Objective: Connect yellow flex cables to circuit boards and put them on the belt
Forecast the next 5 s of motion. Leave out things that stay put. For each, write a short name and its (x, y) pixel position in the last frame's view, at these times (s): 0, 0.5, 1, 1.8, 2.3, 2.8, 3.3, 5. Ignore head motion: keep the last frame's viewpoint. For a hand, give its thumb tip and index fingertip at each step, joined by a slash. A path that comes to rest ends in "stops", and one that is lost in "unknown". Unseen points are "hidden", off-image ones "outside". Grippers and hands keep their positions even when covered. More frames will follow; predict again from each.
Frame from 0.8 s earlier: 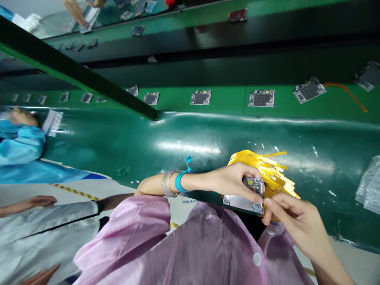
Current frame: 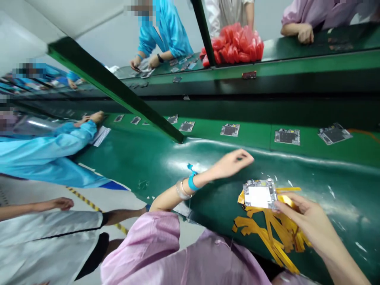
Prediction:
grey circuit board: (259, 195) (257, 127) stops
yellow flex cable: (284, 199) (278, 153) (280, 140) stops
grey circuit board: (230, 130) (236, 134) (212, 128) (234, 180) (255, 205) (256, 215) (255, 224) (268, 132)
yellow flex cable: hidden hidden hidden (268, 179) (278, 209) (283, 227) (310, 273) hidden
left hand: (250, 161)/(249, 159) (234, 141)/(237, 125) (213, 133)/(209, 126) (241, 185)/(236, 173) (264, 213)/(261, 202) (276, 214)/(275, 209) (274, 228)/(271, 224) (220, 128)/(217, 117)
right hand: (273, 203)/(272, 201) (266, 134)/(268, 136) (257, 165)/(255, 164) (269, 171)/(259, 169) (274, 205)/(273, 209) (286, 219)/(289, 229) (275, 225)/(284, 241) unknown

